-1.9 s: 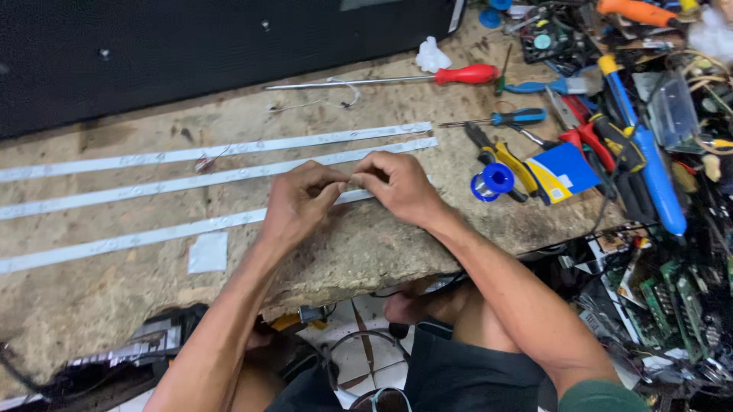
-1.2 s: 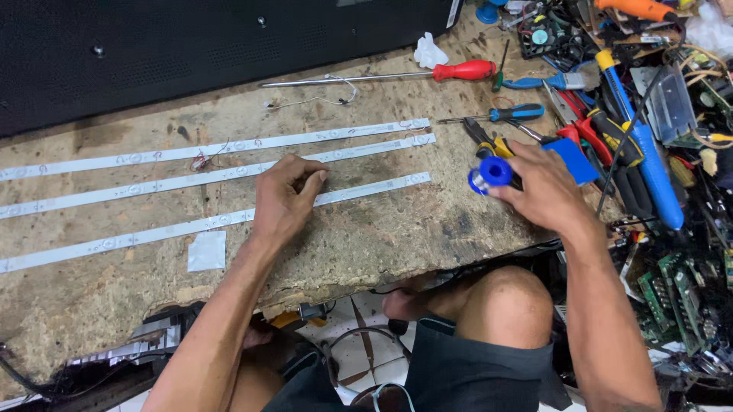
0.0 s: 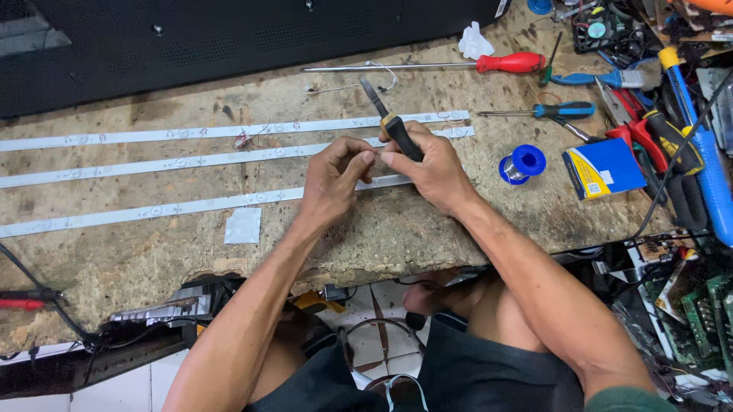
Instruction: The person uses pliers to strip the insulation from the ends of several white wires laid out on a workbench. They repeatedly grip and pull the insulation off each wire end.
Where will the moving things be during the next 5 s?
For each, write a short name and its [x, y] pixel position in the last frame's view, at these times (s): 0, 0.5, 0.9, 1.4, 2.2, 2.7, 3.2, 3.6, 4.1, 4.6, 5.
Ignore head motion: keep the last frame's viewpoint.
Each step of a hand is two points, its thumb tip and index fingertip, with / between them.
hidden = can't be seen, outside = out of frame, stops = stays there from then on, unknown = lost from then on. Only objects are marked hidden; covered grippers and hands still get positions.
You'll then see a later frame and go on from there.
yellow and black cutting pliers: [394, 126] [399, 120] [416, 112] [459, 137] [419, 161] [417, 162] [415, 171] [458, 144] [404, 125] [398, 120] [390, 124]
short thin wire: [377, 151] [387, 148] [375, 141] [375, 143] [384, 126] [383, 127] [384, 134] [383, 142] [382, 152] [376, 148] [375, 143]
left hand: [369, 151]/[374, 149] [378, 151]/[387, 149] [371, 146]/[374, 143] [374, 147]/[378, 144] [374, 129]/[379, 124] [374, 131]/[378, 128] [385, 129]/[388, 130] [386, 147]/[391, 142] [376, 155]/[371, 96] [371, 161]/[369, 99] [368, 157]/[364, 97]
right hand: [379, 158]/[381, 152] [391, 151]/[401, 149] [415, 135]/[418, 140] [448, 169]/[456, 170] [410, 182]/[419, 182] [412, 186]/[427, 189] [413, 194]/[433, 199] [449, 169]/[460, 170] [387, 156]/[388, 148] [382, 145]/[386, 143] [374, 154]/[378, 154]

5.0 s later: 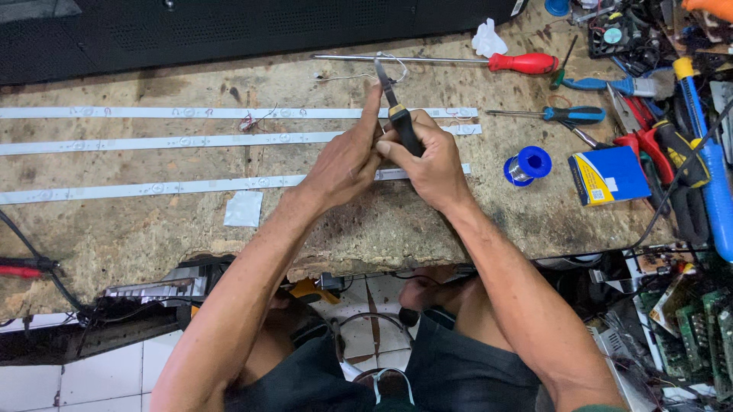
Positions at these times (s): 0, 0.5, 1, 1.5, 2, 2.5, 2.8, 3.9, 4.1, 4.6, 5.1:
yellow and black cutting pliers: [399, 113] [402, 107] [443, 116] [401, 158] [396, 155] [393, 160] [407, 154] [418, 171] [421, 179] stops
short thin wire: [381, 133] [378, 137] [369, 128] [359, 119] [362, 118] [366, 122] [361, 110] [315, 98] stops
left hand: [374, 147]/[374, 86] [373, 138]/[378, 135] [354, 137]/[353, 134] [358, 120]/[360, 116] [360, 119]/[361, 117] [367, 117]/[370, 119] [361, 111]/[365, 111] [370, 151]/[367, 143] [370, 154]/[369, 147] [377, 158]/[372, 151] [379, 156]/[374, 150]
right hand: [380, 144]/[383, 144] [385, 132]/[391, 137] [423, 145]/[433, 148] [393, 183]/[408, 187] [388, 176]/[399, 178] [389, 183]/[409, 184] [403, 175]/[411, 179] [417, 189]/[424, 195] [412, 204]/[433, 202] [405, 202]/[425, 199] [405, 202]/[429, 203]

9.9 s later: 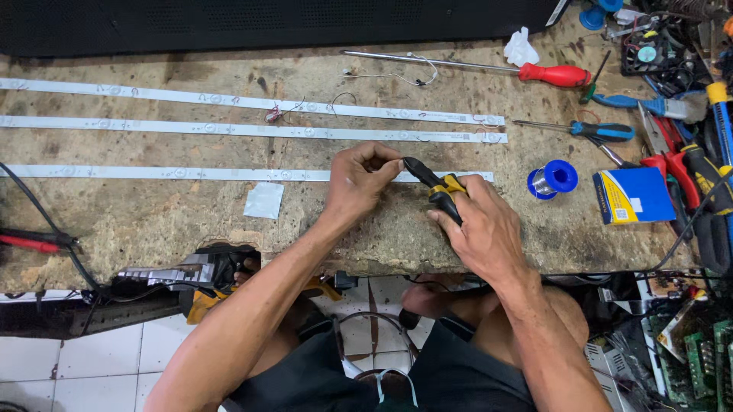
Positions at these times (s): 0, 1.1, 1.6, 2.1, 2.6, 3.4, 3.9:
yellow and black cutting pliers: [442, 189] [434, 202] [436, 204] [438, 201] [446, 193] [438, 195] [437, 196]
left hand: [401, 160]/[402, 151] [400, 171]/[398, 167] [396, 170]/[397, 167] [392, 177]/[395, 174] [397, 176]/[398, 171] [392, 172]/[393, 165] [392, 172]/[395, 166]
right hand: [432, 210]/[455, 214] [427, 223]/[423, 231] [422, 219]/[427, 229] [427, 215]/[436, 220] [429, 209]/[434, 213] [426, 214]/[448, 217] [426, 214]/[447, 218]

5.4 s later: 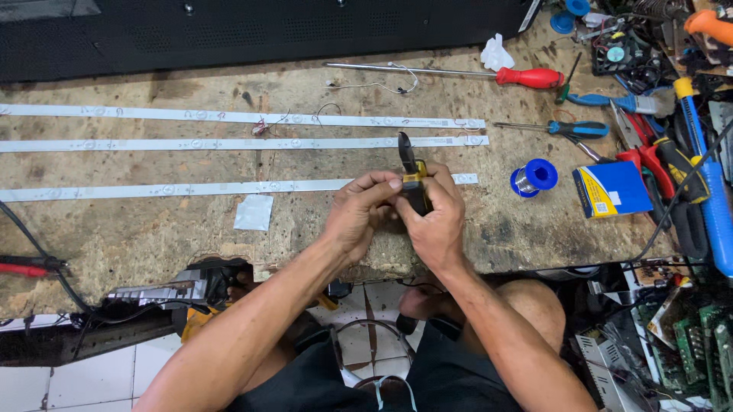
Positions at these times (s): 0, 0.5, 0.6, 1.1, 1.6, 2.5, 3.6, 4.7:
yellow and black cutting pliers: [413, 177] [421, 175] [421, 173] [426, 182] [447, 204] [436, 214] stops
short thin wire: [399, 187] [400, 183] [399, 185] [410, 196] [401, 180] [398, 187] stops
left hand: [400, 184]/[399, 179] [397, 180]/[397, 178] [397, 185]/[396, 180] [407, 202]/[408, 199] [393, 184]/[400, 178] [396, 187]/[399, 179] stops
right hand: [391, 189]/[401, 186] [400, 187]/[404, 183] [402, 189]/[406, 187] [414, 201]/[416, 198] [434, 223]/[451, 226] [422, 231]/[445, 234] stops

